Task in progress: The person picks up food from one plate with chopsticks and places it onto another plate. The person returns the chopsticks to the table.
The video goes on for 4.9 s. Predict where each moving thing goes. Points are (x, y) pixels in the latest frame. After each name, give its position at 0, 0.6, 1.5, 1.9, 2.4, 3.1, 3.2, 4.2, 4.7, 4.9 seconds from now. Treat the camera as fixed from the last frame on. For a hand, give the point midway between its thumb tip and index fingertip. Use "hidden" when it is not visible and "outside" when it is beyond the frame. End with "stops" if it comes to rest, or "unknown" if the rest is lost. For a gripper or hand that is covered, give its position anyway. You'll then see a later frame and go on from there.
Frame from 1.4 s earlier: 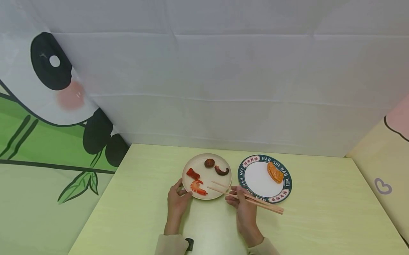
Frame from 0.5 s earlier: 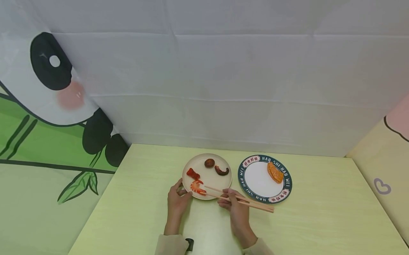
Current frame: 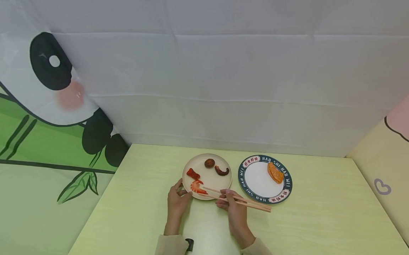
pair of wooden chopsticks: (235, 199) (232, 199) (229, 198) (227, 197) (226, 196) (231, 195) (232, 196) (243, 195) (248, 194) (251, 194)
orange shrimp: (197, 188) (197, 188) (197, 188) (197, 188) (197, 188) (199, 187) (200, 186) (210, 183) (213, 181) (216, 180)
right hand: (218, 190) (215, 190) (211, 190) (208, 188) (206, 189) (212, 187) (213, 186) (227, 184) (231, 184) (233, 183)

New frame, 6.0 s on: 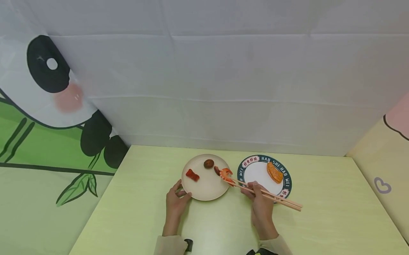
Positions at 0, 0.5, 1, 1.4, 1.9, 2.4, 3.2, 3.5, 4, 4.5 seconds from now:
pair of wooden chopsticks: (263, 193) (268, 193) (272, 194) (275, 194) (281, 196) (285, 196) (291, 197) (293, 197) (297, 195) (297, 193)
orange shrimp: (226, 176) (231, 174) (235, 175) (238, 174) (242, 174) (246, 173) (251, 173) (254, 173) (256, 171) (258, 170)
right hand: (245, 181) (250, 181) (255, 181) (257, 181) (262, 182) (265, 181) (272, 181) (274, 181) (276, 179) (278, 177)

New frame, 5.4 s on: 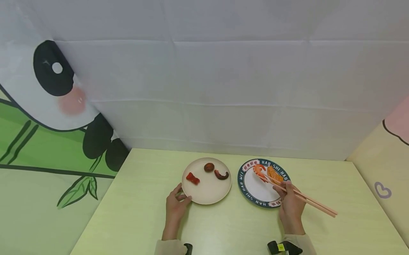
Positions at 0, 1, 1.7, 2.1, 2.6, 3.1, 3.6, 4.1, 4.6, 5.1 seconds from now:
pair of wooden chopsticks: (298, 194) (298, 192) (297, 190) (297, 190) (296, 190) (295, 189) stops

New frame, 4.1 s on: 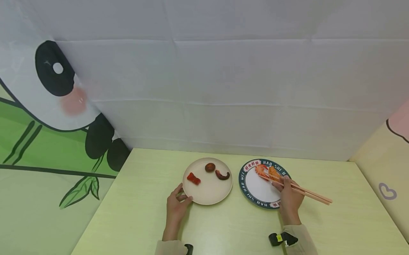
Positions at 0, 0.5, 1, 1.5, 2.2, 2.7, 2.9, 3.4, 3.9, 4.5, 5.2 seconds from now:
pair of wooden chopsticks: (296, 188) (295, 188) (294, 188) (293, 188) (293, 189) (298, 193) (296, 195) (285, 195) (272, 195) (263, 192) (258, 189)
right hand: (277, 175) (276, 174) (276, 174) (275, 174) (276, 175) (280, 176) (277, 176) (266, 178) (253, 180) (243, 180) (238, 178)

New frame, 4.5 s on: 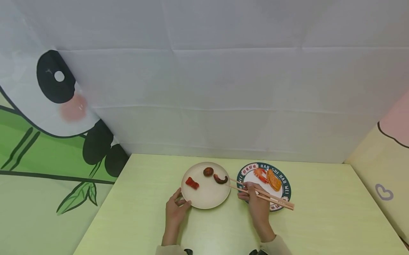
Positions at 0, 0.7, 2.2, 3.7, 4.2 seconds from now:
pair of wooden chopsticks: (261, 194) (255, 191) (251, 187) stops
right hand: (240, 182) (236, 181) (231, 179) stops

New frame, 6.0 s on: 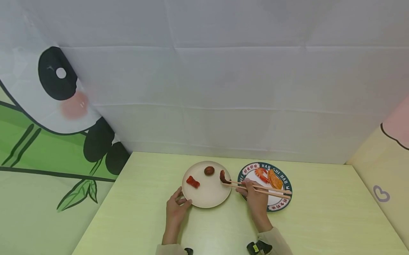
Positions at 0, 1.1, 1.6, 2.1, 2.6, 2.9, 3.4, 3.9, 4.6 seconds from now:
pair of wooden chopsticks: (258, 189) (265, 190) (270, 191) (275, 191) (278, 196) (280, 197) (282, 200) (286, 201) (290, 203)
curved dark brown octopus tentacle: (224, 179) (229, 177) (234, 177) (237, 176) (240, 179) (241, 179) (245, 181) (247, 181) (251, 183)
right hand: (239, 180) (246, 179) (251, 178) (254, 179) (258, 182) (259, 183) (261, 185) (266, 185) (269, 187)

